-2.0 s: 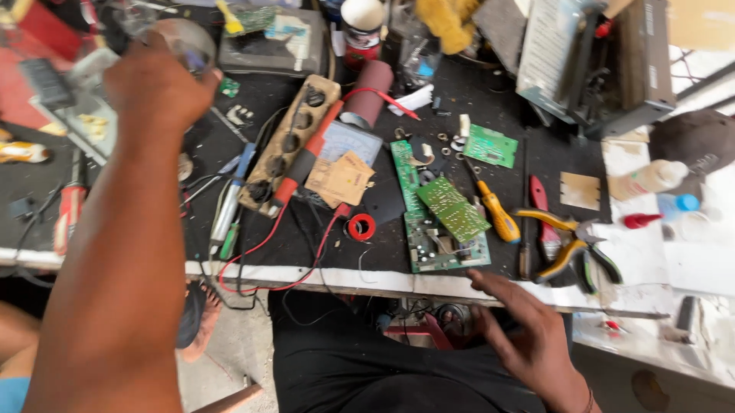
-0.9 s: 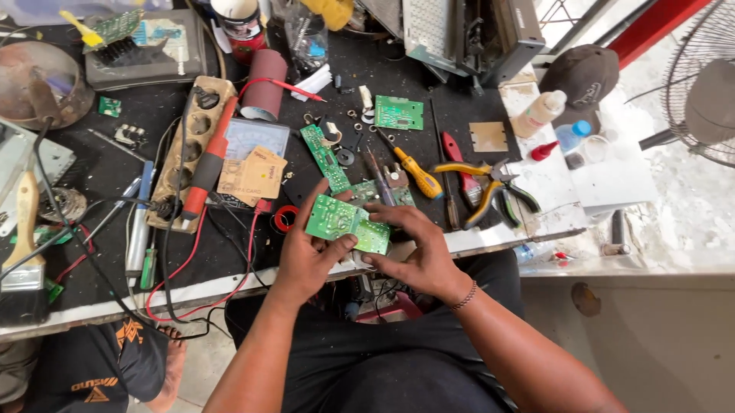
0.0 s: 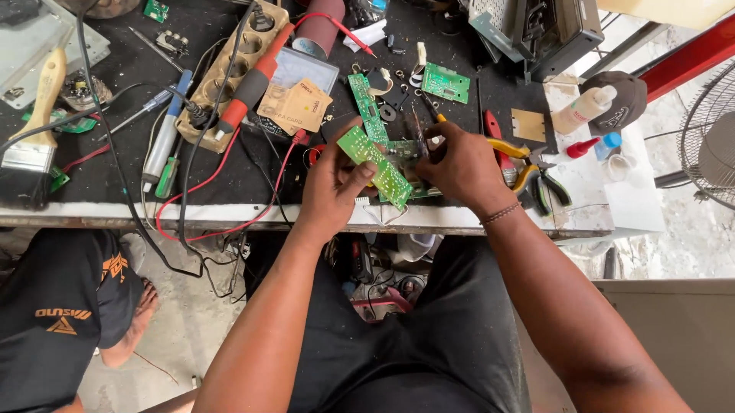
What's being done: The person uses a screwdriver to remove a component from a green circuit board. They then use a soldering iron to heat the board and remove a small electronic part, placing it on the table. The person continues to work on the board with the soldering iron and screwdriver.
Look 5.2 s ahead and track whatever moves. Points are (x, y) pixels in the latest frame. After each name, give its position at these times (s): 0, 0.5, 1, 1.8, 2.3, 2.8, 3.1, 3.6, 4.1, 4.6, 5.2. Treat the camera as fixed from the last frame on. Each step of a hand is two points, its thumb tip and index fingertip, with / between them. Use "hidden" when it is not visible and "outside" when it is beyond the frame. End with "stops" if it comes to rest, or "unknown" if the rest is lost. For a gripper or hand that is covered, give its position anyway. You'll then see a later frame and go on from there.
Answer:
green and tan power supply circuit board: (376, 166) (373, 162) (372, 161) (406, 150) (416, 157) (420, 150) (415, 154) (414, 160) (418, 157) (420, 162) (419, 155)
screwdriver with translucent purple handle: (420, 142) (470, 158) (535, 151) (466, 172) (480, 177) (484, 167) (480, 170) stops
left hand: (373, 164)/(355, 119) (364, 154)/(359, 120) (362, 158)/(359, 116) (399, 176)/(370, 105) (396, 159)/(385, 139) (389, 159)/(388, 141) (405, 168)/(394, 145) (401, 176)/(391, 150) stops
right hand: (419, 166)/(426, 141) (474, 162)/(482, 114) (520, 142)/(515, 130) (425, 181)/(442, 158) (458, 155)/(450, 161) (455, 147)/(450, 158) (450, 150)/(446, 161) (457, 151)/(453, 158) (462, 154)/(456, 158) (453, 171)/(450, 157) (454, 156)/(450, 147)

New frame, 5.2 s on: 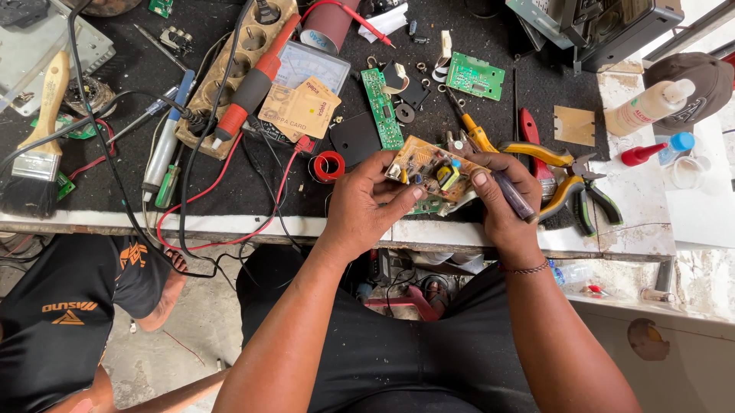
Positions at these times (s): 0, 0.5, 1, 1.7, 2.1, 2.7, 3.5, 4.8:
green and tan power supply circuit board: (434, 170) (430, 162) (430, 163) (430, 163) (429, 163) (421, 156) (425, 160) (421, 155)
left hand: (414, 191)/(407, 160) (414, 180)/(400, 151) (416, 181)/(405, 156) (416, 179)/(401, 158) (416, 181)/(403, 160) (395, 168)/(388, 150) (396, 170)/(390, 134) (402, 179)/(389, 135)
right hand: (476, 172)/(472, 159) (451, 188)/(470, 157) (452, 186)/(472, 155) (451, 186)/(471, 155) (450, 185)/(470, 158) (466, 187)/(490, 188) (460, 188)/(488, 184) (464, 180)/(487, 165)

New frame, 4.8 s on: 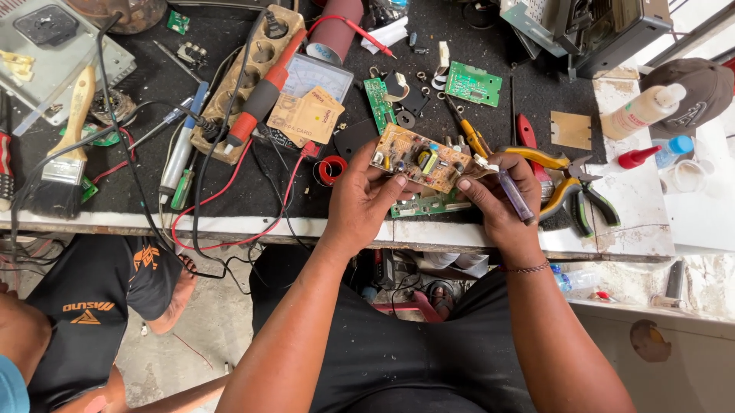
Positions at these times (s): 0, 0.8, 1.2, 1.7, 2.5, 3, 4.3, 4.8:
left hand: (401, 181)/(390, 140) (383, 175)/(384, 139) (381, 179)/(382, 144) (394, 176)/(382, 138) (405, 174)/(396, 142) (401, 169)/(399, 146) stops
right hand: (462, 182)/(484, 168) (461, 173)/(478, 163) stops

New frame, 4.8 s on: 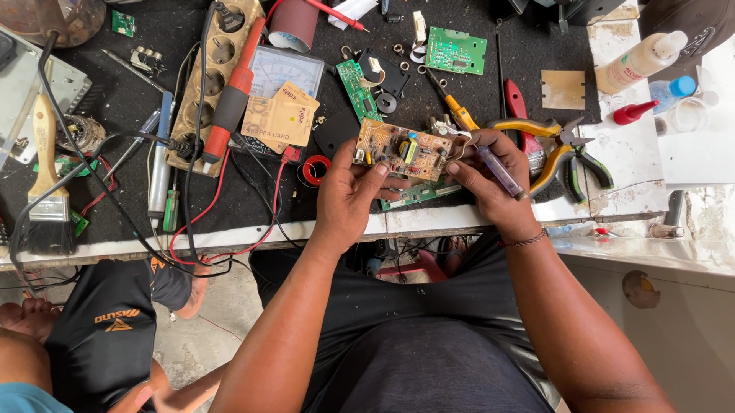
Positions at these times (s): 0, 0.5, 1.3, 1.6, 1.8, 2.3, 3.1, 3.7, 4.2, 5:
green and tan power supply circuit board: (402, 150) (402, 149) (402, 150) (401, 149) (402, 150) (401, 151) (409, 155) (477, 78) (459, 90) (459, 90)
screwdriver with translucent purple handle: (497, 169) (497, 169) (496, 169) (495, 168) (496, 169) (496, 169) (495, 170) (536, 110) (526, 96) (464, 57)
narrow green circuit board with ribbon cable: (358, 93) (358, 93) (358, 93) (358, 93) (358, 93) (358, 93) (358, 93) (358, 93) (358, 93) (389, 100)
left hand: (383, 167)/(372, 133) (383, 168)/(371, 133) (382, 168)/(372, 132) (383, 168)/(373, 131) (382, 168)/(374, 134) (383, 168)/(373, 131) (386, 174)/(376, 138) (402, 192)/(400, 170) (397, 187)/(401, 179) (405, 195)/(378, 162)
right hand: (452, 168)/(463, 142) (451, 167)/(463, 143) (453, 167)/(462, 143) (453, 167)/(463, 143) (453, 168)/(463, 144) (453, 167)/(463, 143) (449, 167)/(463, 146) (498, 98)/(519, 95) (481, 92)/(505, 63) (410, 53)/(446, 37)

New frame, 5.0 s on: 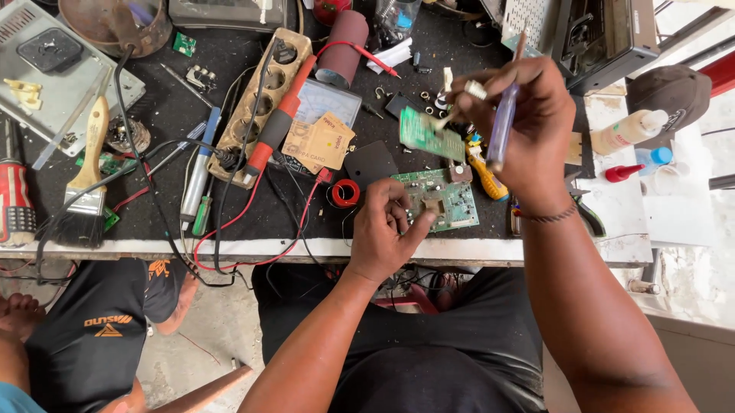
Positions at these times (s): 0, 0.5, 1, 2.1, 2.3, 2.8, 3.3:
screwdriver with translucent purple handle: (505, 109) (471, 204) (490, 218) (483, 225) (480, 225) (488, 223) (492, 220)
narrow green circuit board with ribbon cable: (433, 135) (407, 200) (427, 207) (433, 216) (432, 218) (435, 210) (438, 209)
left hand: (430, 220)/(406, 189) (407, 202)/(409, 188) (417, 209)/(413, 182) (413, 197)/(408, 212) (412, 196)/(408, 212) (412, 187)/(409, 211) (408, 189)/(400, 168)
right hand: (458, 101)/(493, 92) (432, 212)/(460, 198) (456, 217)/(479, 209) (450, 221)/(470, 221) (450, 219)/(470, 216) (454, 218)/(480, 216) (457, 217)/(481, 210)

